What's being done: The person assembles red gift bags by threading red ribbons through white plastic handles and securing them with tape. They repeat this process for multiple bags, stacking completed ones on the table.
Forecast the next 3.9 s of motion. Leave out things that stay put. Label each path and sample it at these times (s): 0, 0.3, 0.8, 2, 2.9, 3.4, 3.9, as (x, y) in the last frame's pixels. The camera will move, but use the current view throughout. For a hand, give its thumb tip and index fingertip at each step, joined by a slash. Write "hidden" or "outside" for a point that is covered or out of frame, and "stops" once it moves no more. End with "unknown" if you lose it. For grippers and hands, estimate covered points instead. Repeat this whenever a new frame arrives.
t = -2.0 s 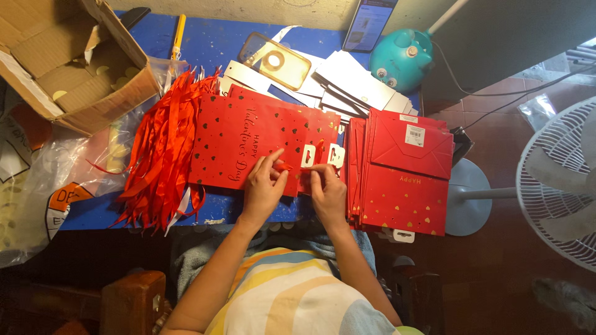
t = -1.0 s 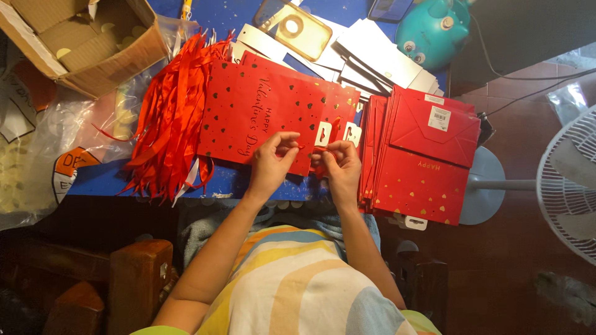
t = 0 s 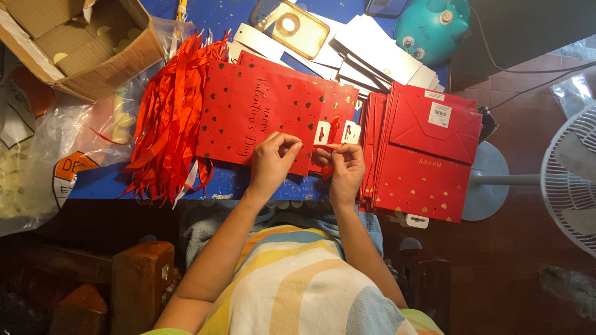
red Valentine's gift bag: (259, 119) (261, 118) (263, 124) (266, 123) (264, 122) (257, 123) (276, 122)
red ribbon: (322, 147) (323, 148) (328, 153) (327, 160) (309, 167) (179, 118) hidden
left hand: (299, 144)/(298, 144) (299, 145)/(299, 143) (300, 150)/(298, 148) (303, 156)/(300, 141) (311, 178)/(311, 159) (131, 154)/(146, 146) (253, 169)/(242, 137)
right hand: (336, 149)/(339, 151) (337, 147)/(339, 149) (339, 155)/(341, 156) (347, 157)/(346, 163) (325, 164)/(320, 164) (261, 95)/(251, 85) (339, 140)/(331, 134)

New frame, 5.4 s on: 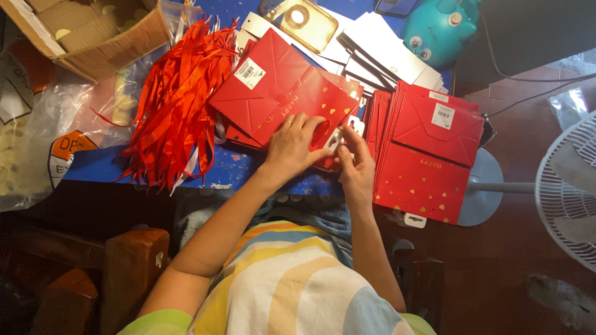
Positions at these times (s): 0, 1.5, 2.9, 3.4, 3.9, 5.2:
red Valentine's gift bag: (281, 98) (271, 124) (274, 119) stops
left hand: (330, 155)/(321, 119) (303, 143)/(315, 114) (325, 135)/(315, 131) (319, 134)/(312, 133) (310, 138)/(308, 141) (316, 128)/(311, 122)
right hand: (342, 148)/(345, 129) (319, 126)/(319, 119) (339, 124)/(321, 119) (336, 124)/(321, 119) (329, 125)/(321, 120) (331, 125)/(321, 119)

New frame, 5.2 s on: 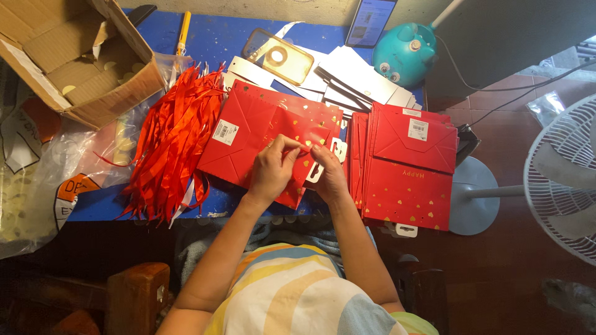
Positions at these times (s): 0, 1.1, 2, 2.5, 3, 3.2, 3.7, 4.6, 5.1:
red ribbon: (302, 152) (298, 151) (291, 137) (301, 152) (297, 147) (299, 152) (295, 146) stops
left hand: (302, 151)/(297, 145) (310, 157)/(302, 144) (296, 145)/(283, 121) (309, 156)/(307, 148) (305, 150)/(300, 140) (311, 154)/(306, 146) (306, 149)/(299, 141) (304, 149)/(299, 145) (306, 150)/(302, 145)

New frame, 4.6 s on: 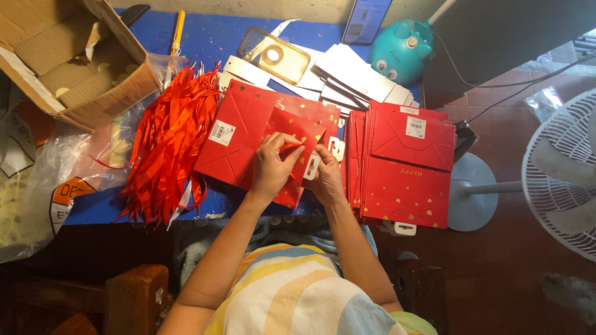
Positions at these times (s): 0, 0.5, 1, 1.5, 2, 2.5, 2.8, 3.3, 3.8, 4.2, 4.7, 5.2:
red ribbon: (290, 148) (290, 149) (277, 166) (243, 144) (237, 140) (236, 140) (237, 139) (241, 145) (247, 144) (250, 145) (255, 154) (258, 161)
left hand: (301, 148)/(296, 144) (303, 149)/(299, 144) (281, 129)/(277, 129) (289, 183)/(283, 173) (288, 178)/(288, 166) (292, 176)/(290, 162) (292, 178)/(290, 162) (296, 182)/(294, 160) (296, 176)/(297, 157) (298, 178)/(294, 169) (295, 174)/(293, 168) (301, 179)/(298, 169)
right hand: (313, 152)/(310, 147) (314, 153)/(313, 145) (322, 145)/(313, 139) (322, 145)/(309, 137) (304, 172)/(295, 162) (295, 173)/(297, 164) (296, 173)/(297, 167) (310, 168)/(309, 169) (305, 168)/(307, 157) (304, 166)/(303, 160) (308, 169)/(308, 162) (308, 163)/(308, 163)

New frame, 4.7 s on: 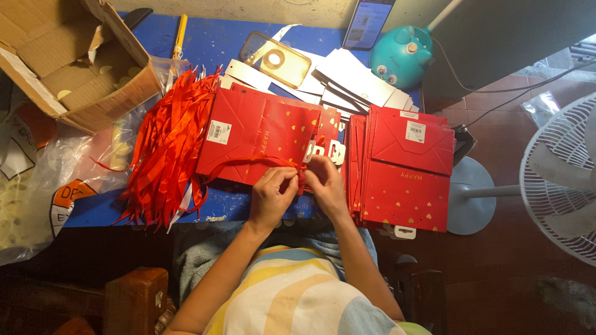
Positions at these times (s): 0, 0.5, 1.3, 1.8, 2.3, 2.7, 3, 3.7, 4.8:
red ribbon: (256, 158) (260, 165) (271, 162) (275, 159) (282, 163) (288, 162) (290, 161) (294, 160) (297, 159)
left hand: (296, 178)/(294, 172) (302, 183)/(299, 173) (299, 178)/(301, 169) (303, 181)/(300, 166) (296, 177)/(294, 165) (298, 181)/(296, 166) (299, 181)/(298, 163) (302, 183)/(294, 156) (302, 182)/(299, 159)
right hand: (308, 173)/(309, 165) (309, 166)/(308, 166) (304, 171)/(304, 162) (307, 169)/(306, 168) (304, 168)/(306, 160) (306, 169)/(305, 169) (308, 171)/(308, 170) (322, 166)/(323, 164) (321, 167)/(323, 158)

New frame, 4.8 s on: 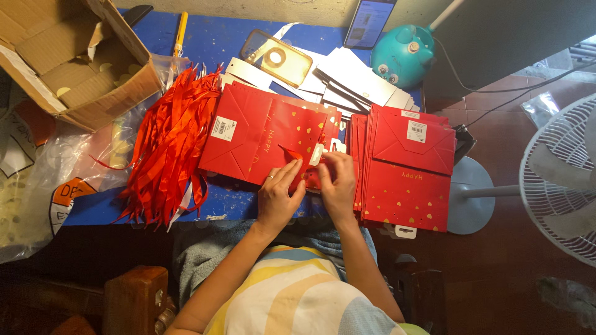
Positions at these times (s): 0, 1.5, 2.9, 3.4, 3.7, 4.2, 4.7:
red ribbon: (298, 158) (307, 172) (309, 169) (309, 169) (310, 169) (311, 169) (319, 172)
left hand: (303, 181)/(299, 158) (301, 180)/(299, 158) (300, 167)/(301, 153) stops
right hand: (322, 166)/(323, 158) (318, 171)/(320, 164) (307, 172)/(308, 163) (306, 173)/(307, 161) (305, 174)/(308, 159) (306, 174)/(308, 159) (326, 164)/(328, 164)

